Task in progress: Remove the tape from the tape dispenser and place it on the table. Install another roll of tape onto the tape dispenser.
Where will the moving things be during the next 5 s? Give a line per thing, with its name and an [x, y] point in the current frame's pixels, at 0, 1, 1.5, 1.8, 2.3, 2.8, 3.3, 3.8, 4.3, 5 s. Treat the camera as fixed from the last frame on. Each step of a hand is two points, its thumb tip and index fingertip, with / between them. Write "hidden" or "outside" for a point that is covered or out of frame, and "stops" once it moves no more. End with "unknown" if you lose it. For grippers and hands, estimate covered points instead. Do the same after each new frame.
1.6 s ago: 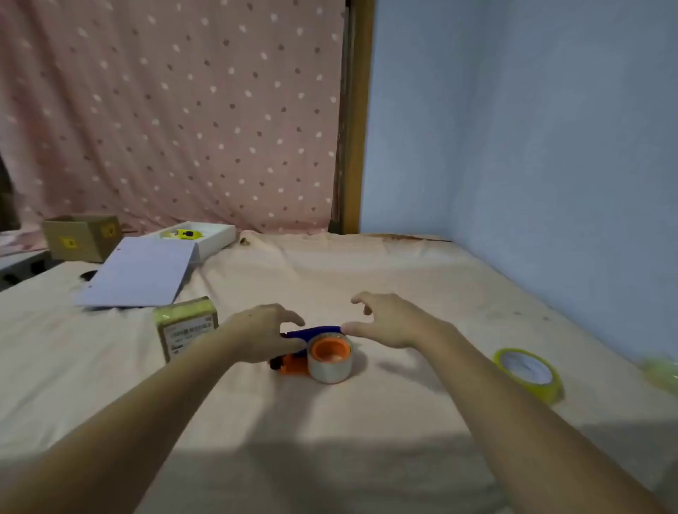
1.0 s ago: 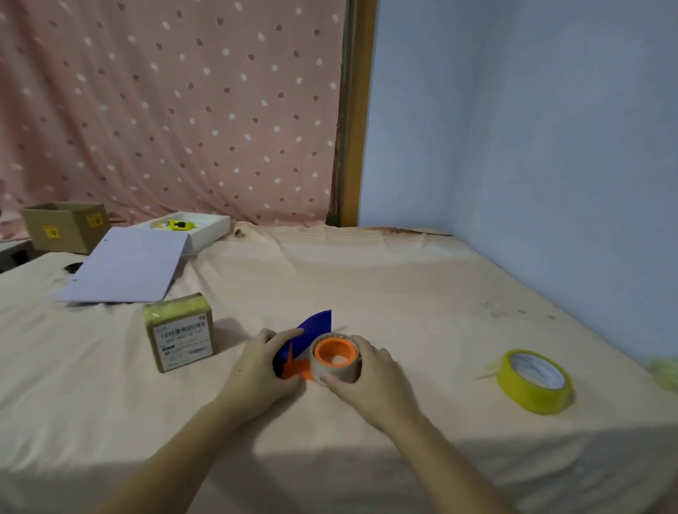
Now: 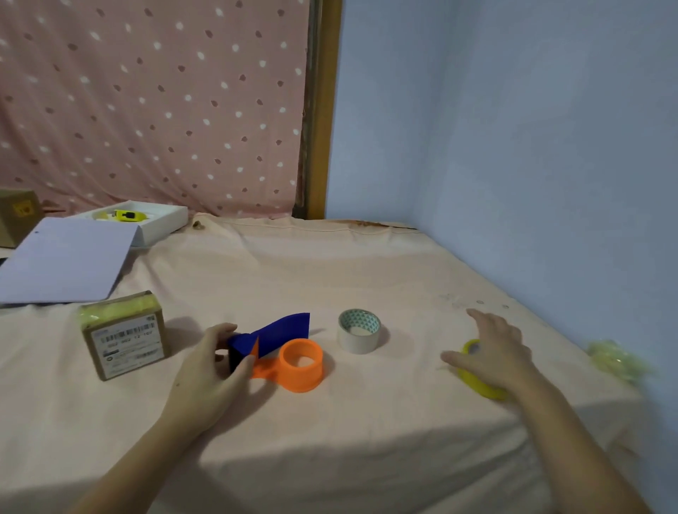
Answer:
blue and orange tape dispenser: [279, 351] [257, 368] [257, 368] [257, 368] [230, 369] [215, 368] [212, 371] [203, 381] stops
yellow tape roll: [485, 371] [317, 323] [296, 336] [292, 361] [288, 382] [280, 390] [284, 375] [279, 381] [282, 379] [289, 381]
left hand: [250, 360]/[238, 329] [312, 335]/[294, 327] [261, 350]/[261, 341] [251, 365]/[252, 366] [261, 377]/[248, 372] [256, 397]/[230, 340] [249, 380]/[235, 346] [241, 368]/[220, 359] [240, 367]/[223, 356] [256, 379]/[249, 373]
right hand: [440, 356]/[469, 311] [300, 349]/[325, 278] [280, 362]/[308, 293] [274, 390]/[301, 324] [260, 381]/[262, 367] [258, 360]/[261, 366] [251, 356]/[252, 363] [251, 359]/[248, 361] [249, 369]/[246, 367] [260, 374]/[253, 375]

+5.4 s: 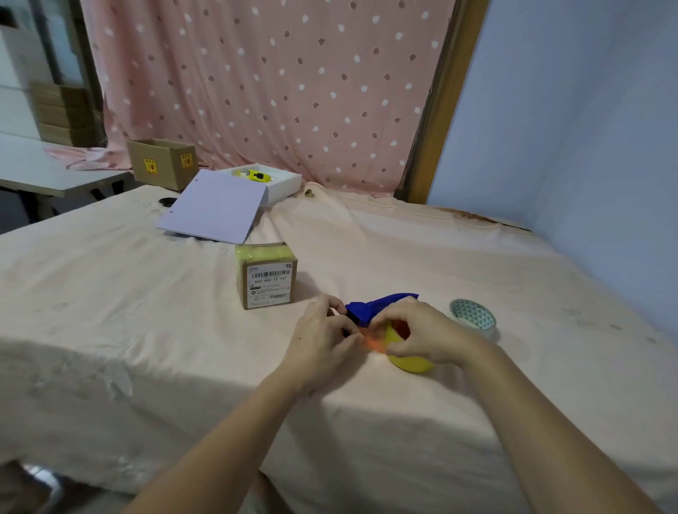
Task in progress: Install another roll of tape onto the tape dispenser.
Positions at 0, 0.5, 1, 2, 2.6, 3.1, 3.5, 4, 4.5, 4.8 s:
blue and orange tape dispenser: [375, 323] [373, 324] [368, 322] [372, 323] [377, 324] [385, 327] [400, 333] [426, 337] [435, 353] [430, 355]
yellow tape roll: [409, 349] [407, 349] [404, 350] [404, 344] [410, 339] [412, 344] [424, 354] [443, 358] [449, 380] [447, 381]
left hand: [360, 335]/[359, 339] [348, 321]/[353, 323] [342, 330]/[349, 304] [346, 325]/[351, 305] [333, 330]/[355, 310] [335, 331]/[342, 331] [334, 326]/[336, 328] [341, 322]/[351, 322] [343, 343]/[362, 331] [362, 334]/[359, 334]
right hand: [385, 350]/[367, 332] [375, 328]/[376, 334] [367, 326]/[372, 336] [376, 352]/[370, 309] [396, 354]/[378, 296] [399, 365]/[393, 304] [426, 396]/[411, 314] [453, 353]/[445, 325] [441, 371]/[461, 348] [428, 358]/[438, 325]

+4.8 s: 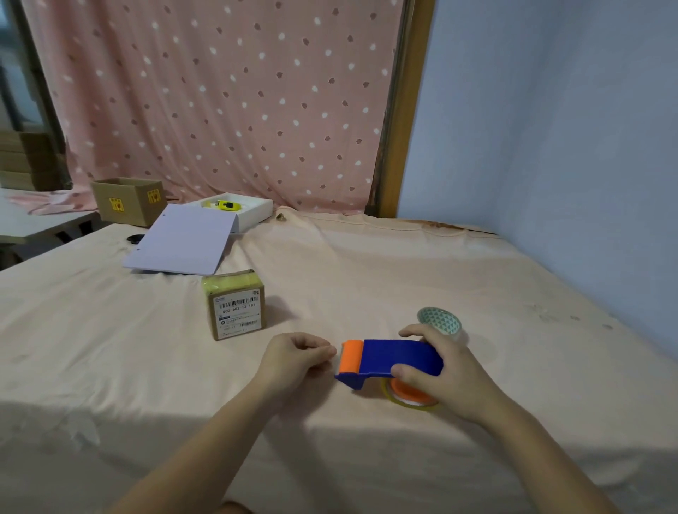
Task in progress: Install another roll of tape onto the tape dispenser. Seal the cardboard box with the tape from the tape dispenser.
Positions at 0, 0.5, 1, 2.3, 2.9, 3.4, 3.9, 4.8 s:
blue and orange tape dispenser: [388, 366] [402, 354] [259, 240] [232, 240] [292, 247] [355, 273] [400, 270] [393, 295]
yellow tape roll: [412, 389] [432, 378] [291, 249] [255, 228] [318, 243] [382, 285] [426, 283] [420, 307]
small labeled cardboard box: [235, 304] [235, 304] [235, 304] [241, 300] [288, 314] [326, 322] stops
left hand: [332, 352]/[329, 353] [314, 338]/[299, 332] [182, 264]/[164, 265] [203, 298]/[198, 293] [293, 317]/[285, 292] [328, 326]/[324, 304] stops
right hand: [393, 369]/[400, 335] [407, 360]/[406, 330] [256, 228]/[245, 223] [217, 232]/[216, 238] [274, 249]/[280, 239] [350, 271]/[349, 259] [393, 267]/[389, 257] [385, 293]/[382, 282]

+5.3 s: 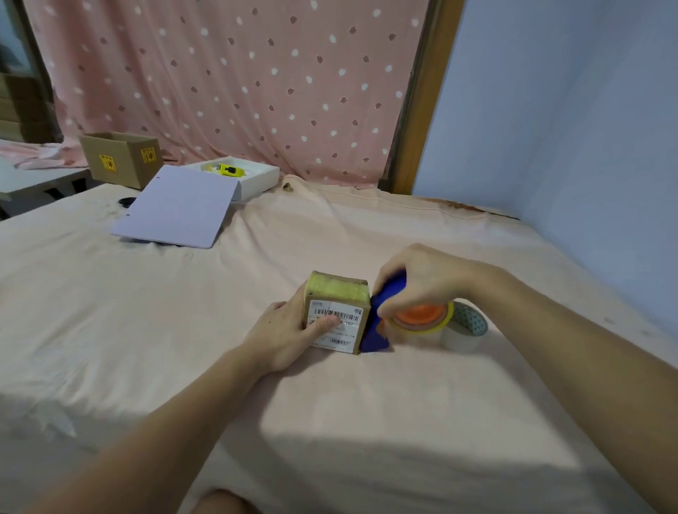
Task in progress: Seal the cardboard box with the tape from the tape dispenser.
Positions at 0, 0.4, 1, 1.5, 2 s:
blue and orange tape dispenser: [396, 308] [423, 307] [398, 301] [401, 297] [405, 301]
nearly empty white tape roll: [464, 326] [464, 326] [458, 313] [468, 300] [524, 308]
yellow tape roll: [421, 315] [454, 323] [406, 328] [414, 323] [417, 328]
left hand: [337, 313]/[331, 295] [333, 309]/[330, 305] [333, 316]/[324, 311] [347, 321]/[333, 312] [347, 314]/[320, 288]
right hand: [382, 313]/[376, 300] [430, 289]/[428, 291] [407, 301]/[398, 307] [417, 282]/[414, 298] [428, 288]/[427, 292]

